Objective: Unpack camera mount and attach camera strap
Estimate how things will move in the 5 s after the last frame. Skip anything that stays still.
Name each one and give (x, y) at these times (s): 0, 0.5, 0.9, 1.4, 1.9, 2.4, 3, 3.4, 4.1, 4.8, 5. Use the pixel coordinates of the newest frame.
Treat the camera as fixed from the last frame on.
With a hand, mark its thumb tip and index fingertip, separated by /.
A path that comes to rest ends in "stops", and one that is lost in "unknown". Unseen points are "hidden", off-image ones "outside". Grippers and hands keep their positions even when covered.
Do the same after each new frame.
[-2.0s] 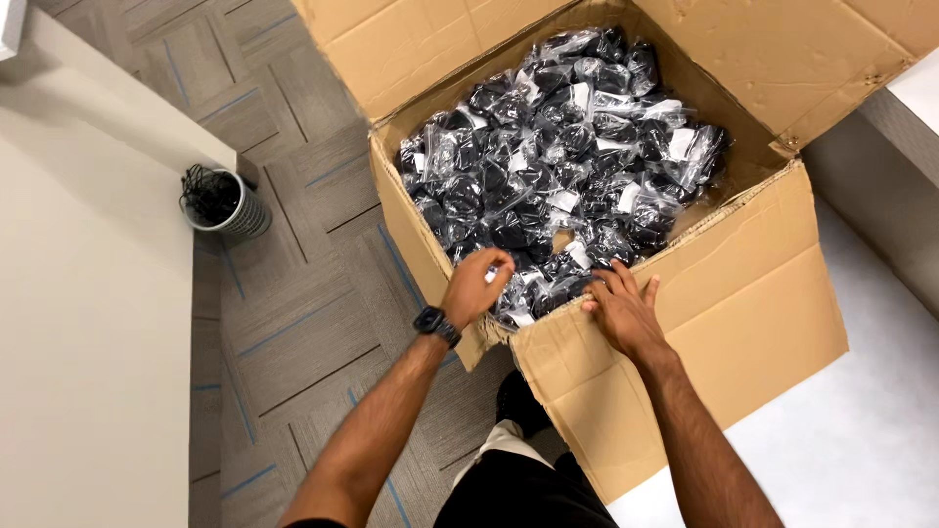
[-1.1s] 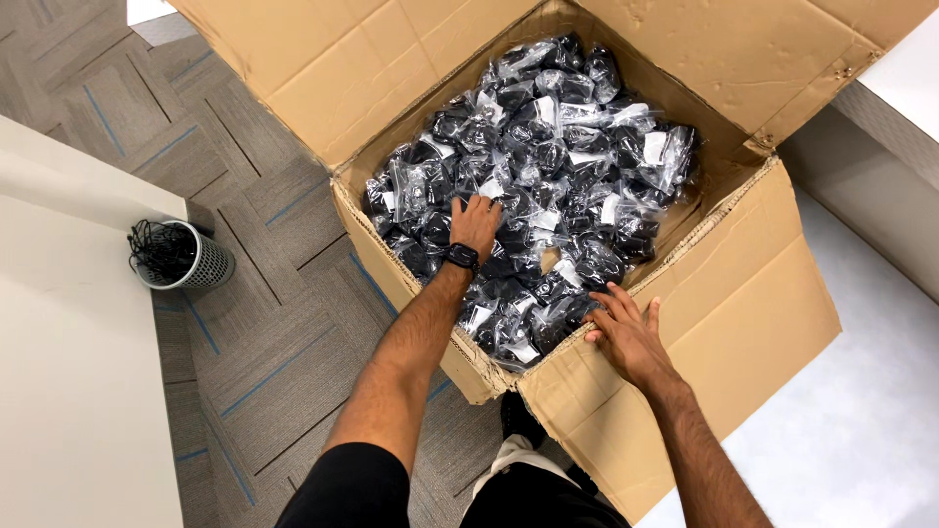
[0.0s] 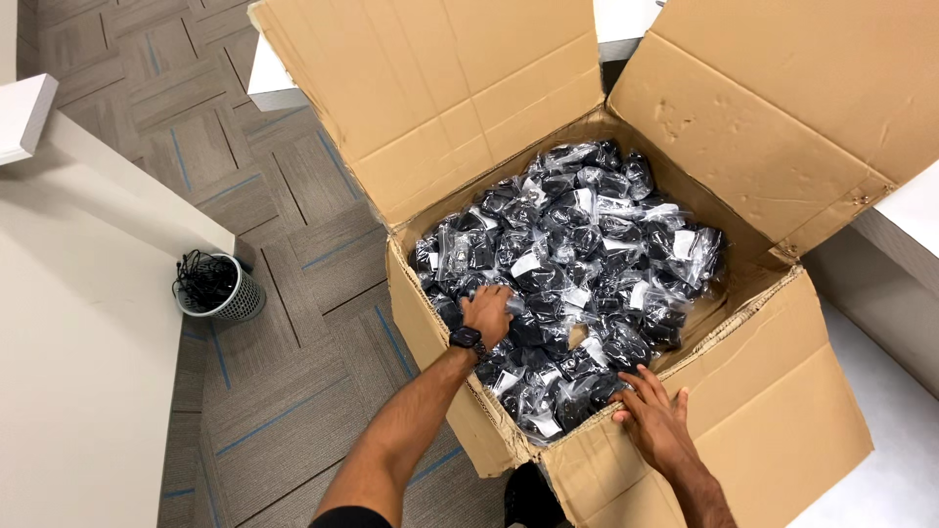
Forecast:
clear zip bag: (511, 312) (570, 343) (592, 370) (647, 436) outside outside outside outside outside outside outside
black camera strap with mount plate: hidden (574, 358) (590, 388) (645, 448) outside outside outside outside outside outside outside
left hand: (508, 315)/(512, 298) (560, 321)/(564, 312) (587, 353)/(580, 326) (649, 414)/(657, 410) outside outside outside outside outside outside outside
right hand: (616, 407)/(612, 405) (615, 405)/(607, 404) (654, 390)/(630, 376) (678, 439)/(678, 423) outside outside outside outside outside outside outside

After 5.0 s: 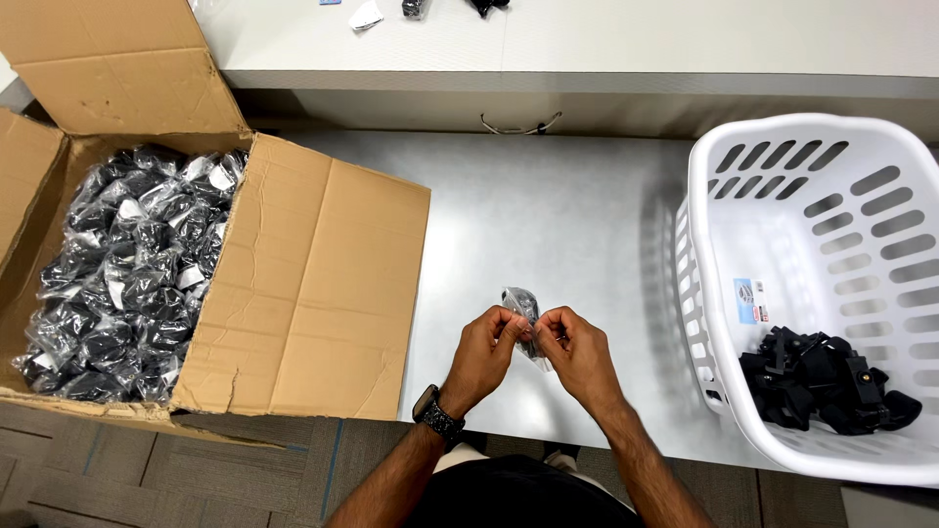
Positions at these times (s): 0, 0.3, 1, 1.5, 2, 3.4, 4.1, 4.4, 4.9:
clear zip bag: (522, 320) (511, 314) (518, 308) (511, 307) (513, 306) (527, 312) (545, 310) (530, 324) (492, 317)
black camera strap with mount plate: (524, 323) (513, 319) (520, 309) (514, 307) (516, 308) (529, 312) (544, 312) (529, 332) (483, 321)
left hand: (524, 315)/(524, 330) (520, 313)/(519, 327) (523, 314)/(524, 326) (514, 307)/(519, 319) (512, 302)/(517, 315) (529, 323)/(528, 331) (516, 316)/(511, 326) (522, 316)/(516, 327) (547, 339)/(536, 344)
right hand: (538, 330)/(540, 331) (529, 331)/(532, 320) (530, 338)/(530, 332) (526, 332)/(526, 323) (530, 325)/(532, 329) (535, 326)/(541, 337) (585, 303)/(590, 307) (544, 326)/(538, 312) (526, 344)/(527, 335)

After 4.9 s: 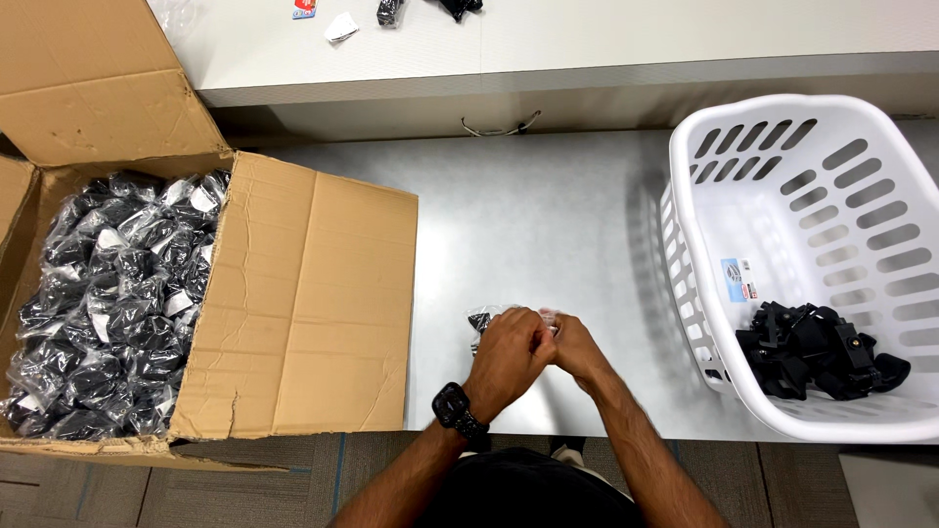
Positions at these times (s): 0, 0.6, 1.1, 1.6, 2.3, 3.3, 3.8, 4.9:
clear zip bag: (491, 320) (530, 319) (518, 312) (520, 313) (525, 317) (518, 314) (501, 306) (496, 332)
black camera strap with mount plate: (483, 324) (505, 325) (497, 319) (496, 320) (500, 324) (495, 319) (475, 321) (469, 347)
small plastic packet of mount parts: hidden (545, 324) (550, 310) (555, 314) (563, 318) (576, 314) (591, 313) (566, 329)
left hand: (549, 336)/(538, 343) (521, 316)/(512, 302) (502, 303)/(504, 299) (500, 304)/(502, 299) (505, 306)/(504, 303) (498, 299)/(495, 299) (471, 300)/(475, 300) (466, 332)/(469, 328)
right hand: (527, 343)/(526, 335) (534, 316)/(534, 316) (552, 308)/(541, 298) (558, 315)/(553, 316) (563, 314)/(551, 312) (564, 303)/(555, 301) (583, 303)/(580, 305) (565, 319)/(578, 311)

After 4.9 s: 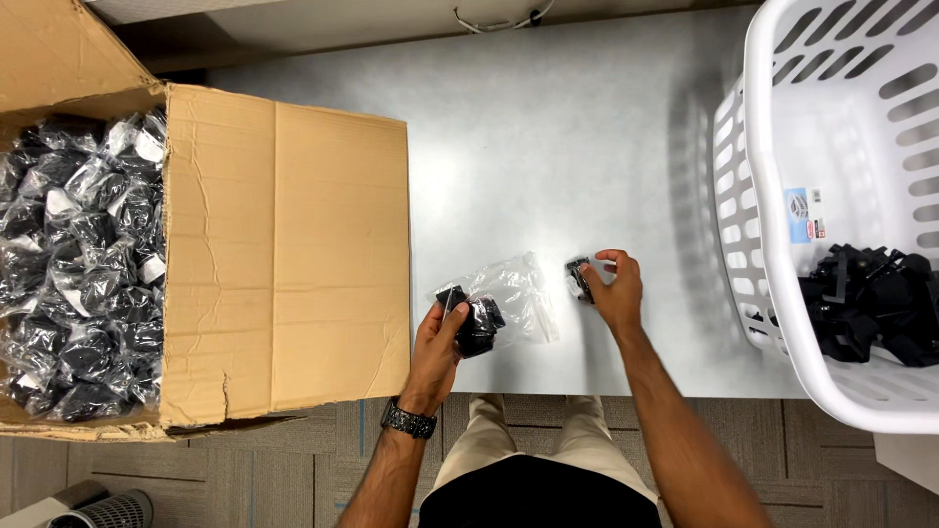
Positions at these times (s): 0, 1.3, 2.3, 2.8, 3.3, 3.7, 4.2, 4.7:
clear zip bag: (502, 301) (533, 312) (562, 295) (555, 292) (561, 292) (560, 305) (545, 304) (543, 310)
black camera strap with mount plate: (471, 320) (508, 308) (548, 285) (544, 278) (546, 275) (544, 284) (543, 288) (557, 307)
small plastic packet of mount parts: (584, 279) (588, 298) stops
left hand: (466, 304)/(470, 295) (477, 286)/(496, 270) (295, 460)/(370, 413) unknown
right hand: (583, 269)/(598, 258) (535, 315)/(540, 309) (556, 299)/(560, 273) (551, 287)/(559, 265) (552, 292)/(561, 260) (551, 313)/(555, 274) (567, 293)/(572, 267) (543, 311)/(547, 291)

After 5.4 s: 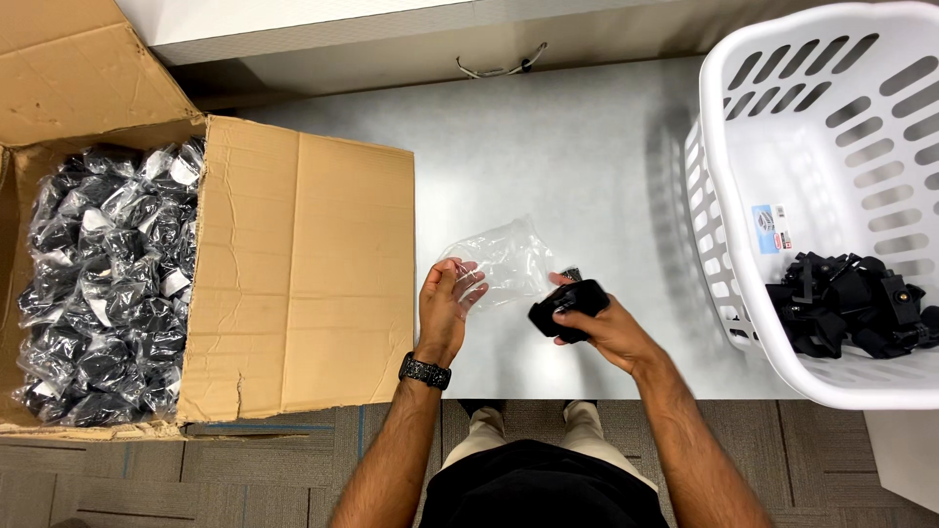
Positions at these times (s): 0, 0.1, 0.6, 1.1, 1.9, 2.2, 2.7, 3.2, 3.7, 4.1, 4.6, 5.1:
clear zip bag: (499, 265) (504, 265) (459, 270) (453, 261) stops
black camera strap with mount plate: (566, 309) (559, 309) (550, 302) (532, 310) (528, 311) (523, 300) (510, 297) (497, 296) (492, 310) (482, 321) stops
small plastic packet of mount parts: (571, 274) (571, 274) (571, 274) (571, 274) (571, 274) (571, 274) (571, 274) (571, 274) (574, 286) (583, 285) (611, 292) (622, 287)
small white paper slip: hidden hidden hidden hidden hidden hidden hidden hidden hidden (572, 305) (564, 332) (564, 332)
left hand: (447, 264)/(459, 262) (454, 266)/(465, 263) (417, 291)/(396, 289) (534, 323)/(518, 292) (518, 313)/(508, 304) (507, 298)/(499, 289) (479, 278)/(483, 285) (480, 282)/(487, 283) (487, 311)/(488, 297) (481, 325)/(481, 311) stops
right hand: (551, 315)/(550, 284) (542, 311)/(538, 292) (540, 301)/(544, 301) (538, 320)/(526, 280) (536, 326)/(546, 297) (537, 321)/(547, 298) (542, 315)/(553, 283) (558, 312)/(549, 281) (574, 310)/(572, 300) (586, 304)/(585, 296) (624, 314)/(625, 304) (576, 311)/(570, 298)

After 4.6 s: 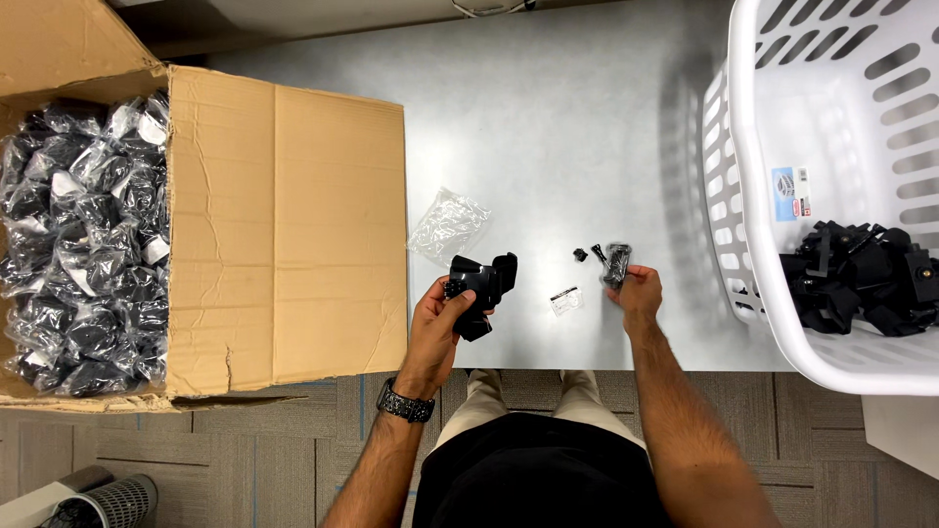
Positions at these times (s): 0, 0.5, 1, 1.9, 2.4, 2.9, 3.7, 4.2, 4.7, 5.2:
black camera strap with mount plate: (478, 290) (477, 288) (478, 284) (505, 274) (507, 278) (506, 285) (501, 279) (517, 279) (530, 284) (529, 267)
small black mount adapter: (580, 254) (575, 255) (578, 249) (594, 252) (588, 263) (547, 297) (539, 305) (540, 313) (531, 330) (533, 310)
left hand: (472, 294)/(473, 279) (475, 295)/(474, 277) (479, 291)/(476, 269) (508, 291)/(507, 256) (507, 301)/(508, 264) (500, 302)/(508, 264) (511, 319)/(502, 274) (516, 329)/(508, 283) (496, 329)/(504, 302) (519, 316)/(505, 302)
right hand: (627, 280)/(629, 269) (577, 275)/(571, 262) (581, 259)/(584, 250) (600, 256)/(595, 231) (592, 273)/(595, 247) (535, 315)/(543, 286) (538, 317)/(546, 299) (542, 330)/(544, 312) (530, 350)/(533, 312) (530, 328)/(540, 291)

